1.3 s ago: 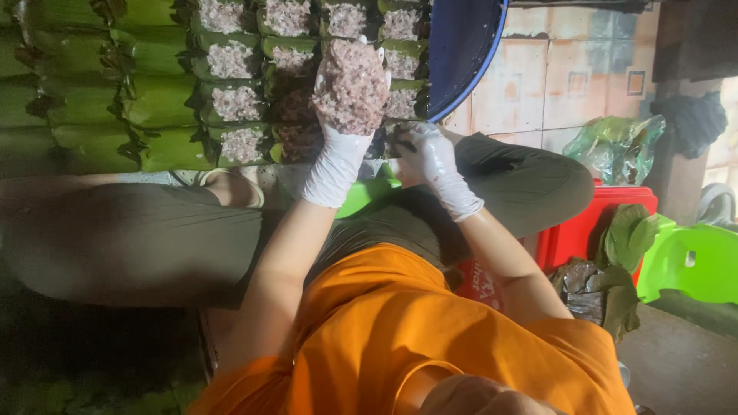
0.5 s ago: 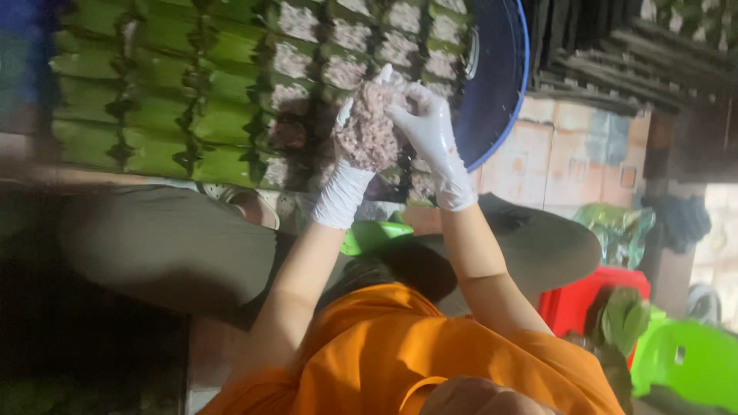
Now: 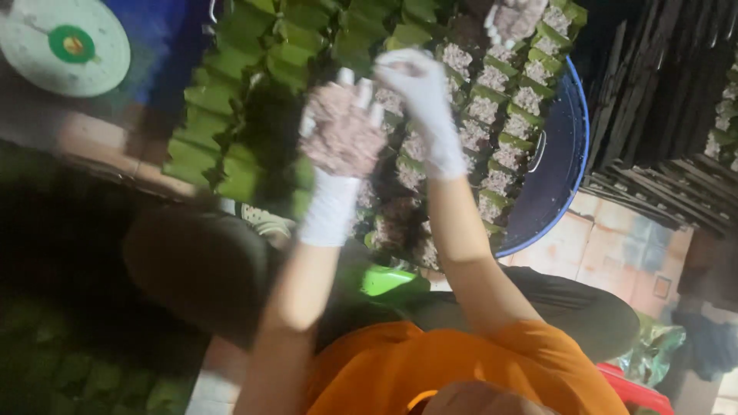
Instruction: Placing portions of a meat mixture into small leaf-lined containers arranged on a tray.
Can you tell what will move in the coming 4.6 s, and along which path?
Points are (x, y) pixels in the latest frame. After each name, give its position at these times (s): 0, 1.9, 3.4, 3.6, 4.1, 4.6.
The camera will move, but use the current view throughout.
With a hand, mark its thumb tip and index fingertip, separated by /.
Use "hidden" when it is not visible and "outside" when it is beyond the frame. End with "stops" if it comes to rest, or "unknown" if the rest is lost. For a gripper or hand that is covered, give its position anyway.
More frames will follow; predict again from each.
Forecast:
handful of pink minced meat mixture: (343, 129) (303, 110) (301, 105) (306, 106) (285, 96) (277, 95)
left hand: (305, 101)/(333, 70) (291, 89)/(294, 66) (271, 87)/(298, 64) (279, 89)/(301, 67) (254, 87)/(276, 61) (244, 87)/(264, 58)
right hand: (376, 65)/(378, 58) (324, 99)/(326, 88) (323, 124)/(327, 112) (329, 121)/(330, 102) (330, 122)/(332, 105) (325, 130)/(325, 121)

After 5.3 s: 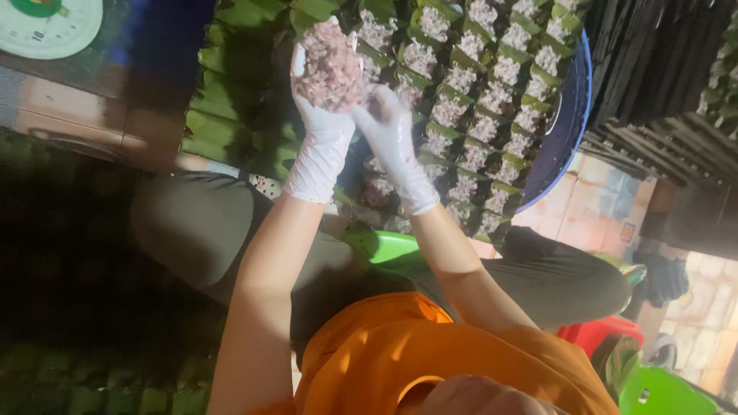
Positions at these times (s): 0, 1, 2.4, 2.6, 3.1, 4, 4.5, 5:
handful of pink minced meat mixture: (329, 67) (332, 72) (346, 84) (358, 89) (334, 82) (317, 84) (327, 87) (363, 109)
left hand: (293, 63)/(316, 36) (296, 51)/(325, 26) (317, 65)/(346, 47) (330, 68)/(355, 53) (301, 65)/(321, 43) (275, 66)/(298, 46) (288, 59)/(315, 40) (348, 67)/(383, 49)
right hand: (352, 114)/(361, 92) (363, 120)/(365, 107) (361, 109)/(368, 89) (364, 102)/(372, 84) (358, 150)/(357, 137) (330, 174)/(331, 164) (350, 177)/(349, 170) (385, 96)/(388, 77)

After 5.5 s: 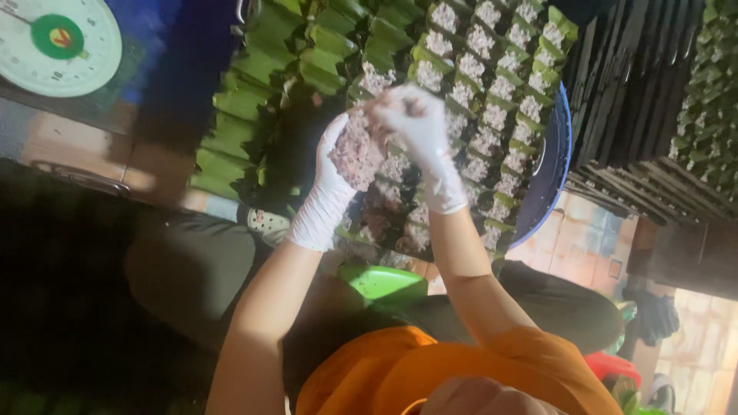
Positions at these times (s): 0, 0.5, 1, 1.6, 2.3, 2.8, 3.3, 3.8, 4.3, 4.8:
handful of pink minced meat mixture: (357, 150) (352, 139) (342, 133) (334, 130) (293, 123) (288, 120) (285, 116) (300, 115) (275, 107) (279, 105)
left hand: (344, 116)/(366, 109) (330, 111)/(344, 105) (315, 105)/(333, 95) (306, 101)/(328, 84) (253, 100)/(269, 78) (246, 98)/(262, 75) (248, 96)/(267, 66) (266, 93)/(285, 71) (234, 91)/(251, 59) (238, 92)/(254, 62)
right hand: (379, 106)/(383, 101) (389, 51)/(390, 47) (388, 59)/(392, 50) (345, 128)/(347, 113) (332, 52)/(334, 41) (331, 59)/(333, 50) (320, 112)/(318, 97) (332, 99)/(333, 87) (322, 85)/(322, 77) (337, 95)/(340, 86)

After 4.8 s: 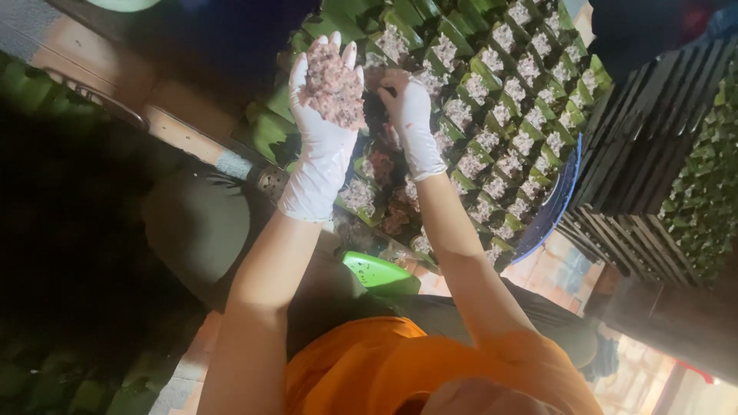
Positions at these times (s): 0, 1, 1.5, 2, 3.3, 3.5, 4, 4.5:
handful of pink minced meat mixture: (333, 85) (348, 98) (313, 70) (336, 80) (361, 116) (359, 113) stops
left hand: (298, 63)/(320, 36) (327, 67)/(340, 51) (287, 42)/(299, 28) (321, 45)/(328, 13) (338, 84)/(361, 68) (337, 81)/(360, 65) (329, 80)/(349, 56) (340, 74)/(363, 54)
right hand: (379, 89)/(384, 80) (366, 116)/(370, 102) (348, 94)/(348, 88) (357, 110)/(358, 101) (395, 10)/(398, 7) (390, 10)/(393, 1) (380, 73)/(378, 59) (377, 113)/(380, 98)

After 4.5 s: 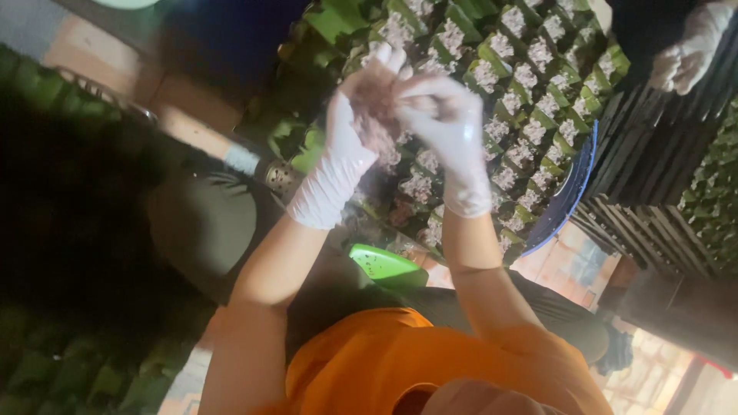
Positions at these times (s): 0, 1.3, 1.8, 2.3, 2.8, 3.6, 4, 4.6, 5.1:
handful of pink minced meat mixture: (374, 110) (325, 69) (369, 102) (313, 67) (306, 65) (387, 130) (360, 99) (350, 84) (344, 75)
left hand: (360, 67)/(385, 47) (280, 32)/(304, 32) (344, 66)/(370, 39) (273, 38)/(293, 23) (264, 34)/(286, 24) (382, 90)/(394, 87) (341, 61)/(356, 39) (323, 48)/(343, 21) (316, 40)/(332, 8)
right hand: (397, 108)/(401, 93) (354, 134)/(355, 127) (374, 118)/(380, 97) (336, 147)/(339, 134) (316, 153)/(312, 137) (390, 101)/(396, 86) outside outside (347, 92)/(352, 70)

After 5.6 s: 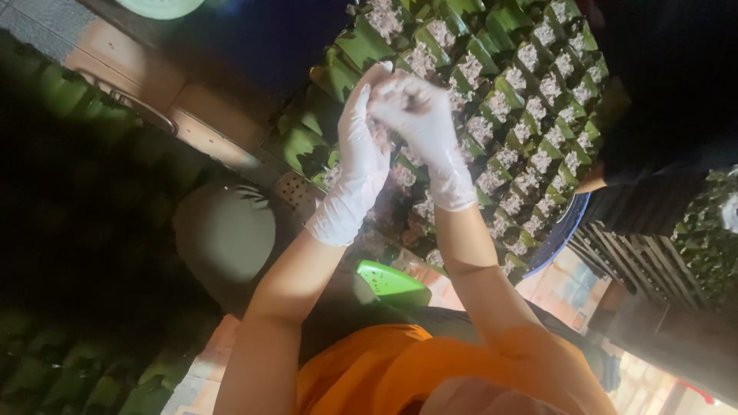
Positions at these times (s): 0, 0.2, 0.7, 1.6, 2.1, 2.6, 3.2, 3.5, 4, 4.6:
handful of pink minced meat mixture: (378, 130) (354, 122) (337, 108) (361, 119) (307, 99) (306, 97) (351, 112) hidden hidden hidden
left hand: (362, 86)/(376, 67) (336, 79)/(347, 59) (304, 75)/(326, 47) (320, 66)/(350, 42) (251, 67)/(266, 21) (250, 63)/(265, 14) (310, 63)/(340, 35) (318, 80)/(346, 61) (341, 146)/(346, 138) (405, 141)/(399, 129)
right hand: (376, 107)/(379, 93) (394, 58)/(396, 45) (361, 48)/(367, 38) (369, 90)/(377, 83) (346, 83)/(346, 72) (349, 89)/(353, 79) (347, 135)/(345, 119) (415, 180)/(407, 176) (550, 206)/(549, 206) (440, 184)/(440, 178)

